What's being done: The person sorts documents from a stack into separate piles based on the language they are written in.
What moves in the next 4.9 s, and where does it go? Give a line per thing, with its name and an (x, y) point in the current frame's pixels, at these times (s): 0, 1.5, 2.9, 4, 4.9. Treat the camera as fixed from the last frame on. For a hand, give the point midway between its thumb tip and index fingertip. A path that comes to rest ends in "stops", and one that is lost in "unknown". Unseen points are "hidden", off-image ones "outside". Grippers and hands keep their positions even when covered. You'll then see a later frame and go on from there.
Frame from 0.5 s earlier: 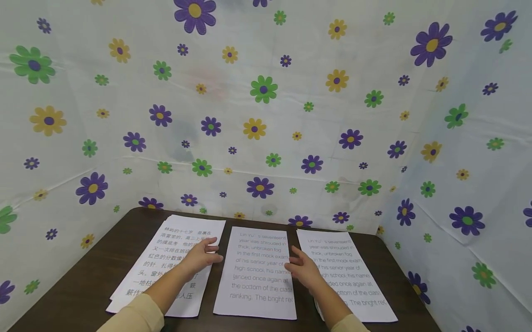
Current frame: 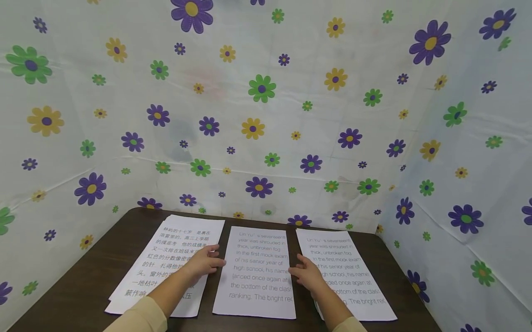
white sheet with English text: (256, 269) (257, 265) (280, 243) (320, 252) (337, 267)
left hand: (220, 257) (221, 264) (245, 244) (283, 252) (305, 267)
right hand: (294, 264) (289, 268) (316, 250) (354, 260) (371, 271)

